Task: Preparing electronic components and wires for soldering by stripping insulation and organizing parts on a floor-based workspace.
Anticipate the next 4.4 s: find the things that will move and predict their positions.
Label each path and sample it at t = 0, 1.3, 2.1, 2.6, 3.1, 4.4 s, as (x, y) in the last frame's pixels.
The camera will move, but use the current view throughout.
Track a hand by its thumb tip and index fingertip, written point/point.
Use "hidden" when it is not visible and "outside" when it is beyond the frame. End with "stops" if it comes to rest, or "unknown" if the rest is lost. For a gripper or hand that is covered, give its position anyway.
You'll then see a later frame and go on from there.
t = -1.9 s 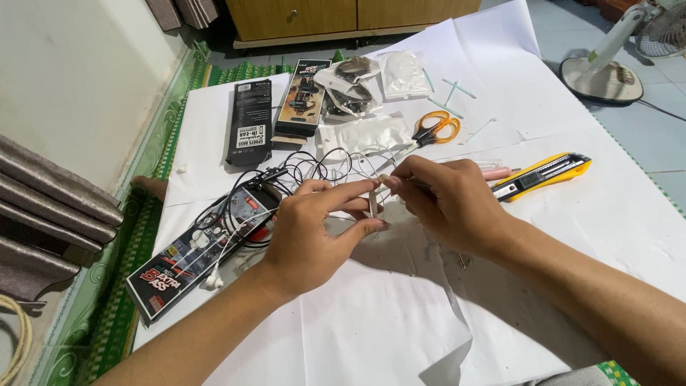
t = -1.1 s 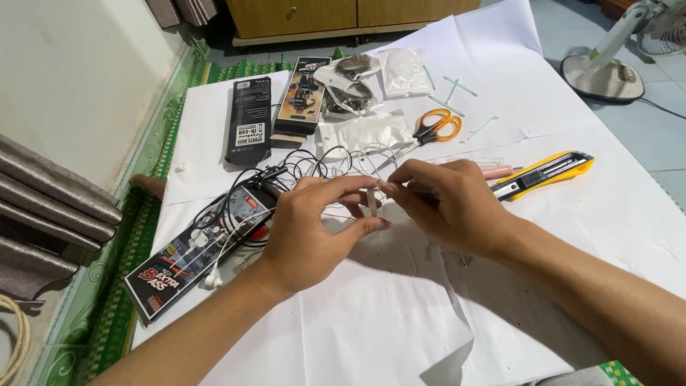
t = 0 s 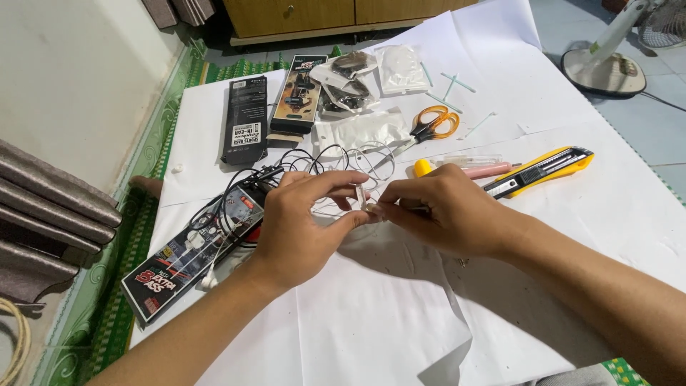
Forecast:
cotton swab: (378, 207) (379, 205) (403, 197) (405, 193) (390, 191) (399, 203)
left hand: (367, 216)/(364, 179) (363, 215)/(366, 178) (361, 217)/(372, 175) (366, 213)/(377, 181) (361, 201)/(370, 185) (364, 210)/(362, 178)
right hand: (390, 209)/(383, 216) (387, 209)/(379, 210) (387, 200)/(380, 199) (390, 197)/(381, 194) (390, 194)/(378, 192) (393, 209)/(383, 211)

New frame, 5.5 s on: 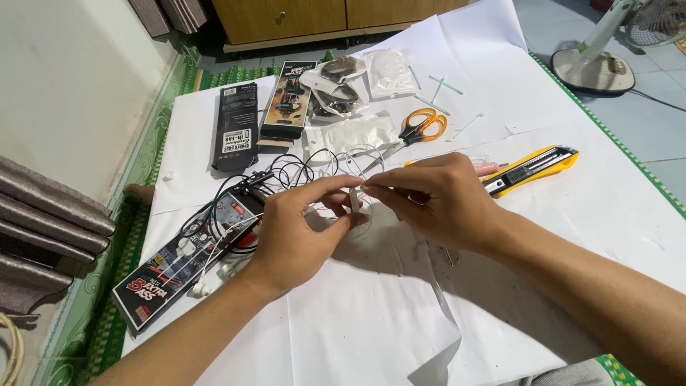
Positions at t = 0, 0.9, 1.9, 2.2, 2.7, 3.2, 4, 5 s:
right hand: (381, 185)/(365, 183) (383, 192)/(368, 188) (383, 185)/(368, 181) (375, 196)/(372, 190) (382, 188)/(395, 186) (378, 194)/(372, 196) (379, 192)/(372, 197) (378, 188)/(371, 188)

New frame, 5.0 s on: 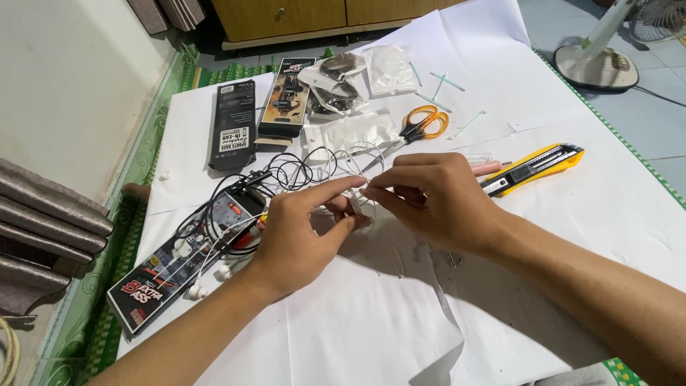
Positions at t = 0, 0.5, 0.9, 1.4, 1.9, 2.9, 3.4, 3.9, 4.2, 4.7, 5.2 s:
white earphone cable with inline remote: (356, 202) (357, 203) (354, 199) (353, 190) (358, 195) (364, 200) (357, 191) stops
cotton swab: (381, 189) (382, 188) (386, 195) (388, 186) (394, 188) (401, 186) (400, 172) (400, 186) (395, 195) (397, 191) (397, 198)
left hand: (354, 222)/(366, 180) (356, 225)/(367, 183) (356, 219)/(364, 179) (357, 207)/(355, 170) (358, 214)/(362, 180) (360, 220)/(363, 188) (366, 211)/(357, 174) (363, 206)/(355, 173) stops
right hand: (379, 188)/(371, 188) (378, 188)/(368, 185) (379, 198)/(370, 198) (382, 185)/(372, 185) (384, 184)/(376, 187) (381, 179)/(383, 198) (384, 162)/(393, 200) (385, 184)/(386, 208) (381, 196)/(381, 214) (379, 194)/(381, 210) (378, 200)/(382, 217)

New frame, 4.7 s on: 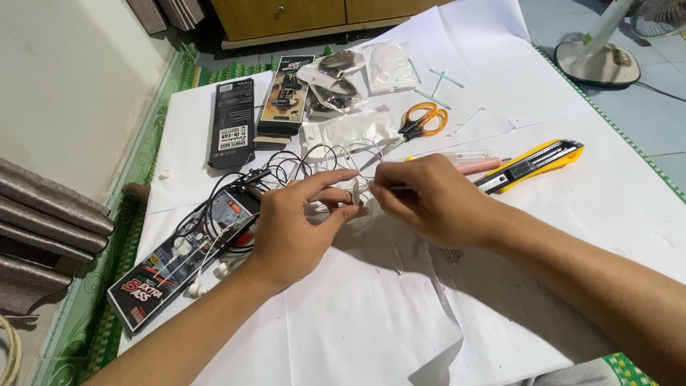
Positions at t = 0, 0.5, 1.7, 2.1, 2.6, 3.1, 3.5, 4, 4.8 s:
white earphone cable with inline remote: (356, 192) (354, 188) (358, 191) (352, 188) (349, 180) (371, 191) (366, 188) (374, 195) (380, 193)
cotton swab: (394, 189) (395, 195) (385, 171) (441, 100) (462, 118) hidden hidden hidden hidden
pink pen-shaped tool: (477, 166) (477, 166) (477, 166) (477, 166) (477, 166) (477, 166) (457, 172) (414, 103) (415, 136)
left hand: (356, 210)/(357, 178) (356, 204)/(356, 174) (360, 210)/(361, 176) (362, 207)/(355, 172) (363, 196)/(349, 159) (377, 207)/(376, 179) (377, 206)/(370, 177) (390, 212)/(374, 182) (396, 215)/(382, 181)
right hand: (377, 191)/(379, 207) (376, 197)/(380, 215) (379, 177)/(379, 182) (446, 86)/(441, 108) (458, 123)/(463, 129) (463, 155)/(458, 138) (440, 179)/(437, 169) (428, 66)/(424, 68) (433, 117)/(430, 113)

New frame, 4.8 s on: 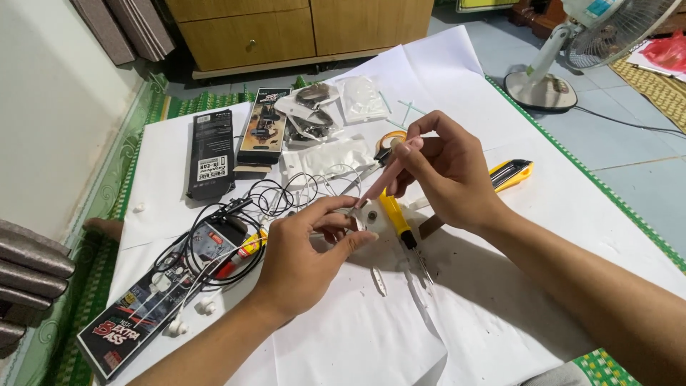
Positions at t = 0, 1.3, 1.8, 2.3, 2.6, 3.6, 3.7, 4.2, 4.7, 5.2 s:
white earphone cable with inline remote: (358, 218) (347, 212) (343, 212) (347, 212) (347, 211) (349, 217) (349, 217) (341, 210) (344, 216) (343, 219)
pink pen-shaped tool: (388, 174) (361, 207) (361, 211) (365, 208) (365, 205) (366, 202) (367, 203) (364, 216) stops
left hand: (374, 238)/(359, 206) (360, 228)/(347, 192) (361, 224)/(339, 192) (355, 223)/(344, 198) (353, 221)/(347, 197) (361, 236)/(351, 204) (359, 234)/(349, 202) (352, 228)/(341, 194) (359, 226)/(349, 207) (356, 224)/(350, 215)
right hand: (402, 148)/(399, 143) (367, 213)/(369, 234) (362, 221)/(369, 241) (368, 211)/(372, 235) (369, 212)/(367, 231) (376, 212)/(358, 199) (375, 215)/(359, 201) (372, 226)/(353, 216) (374, 225)/(349, 210) (374, 220)/(347, 209)

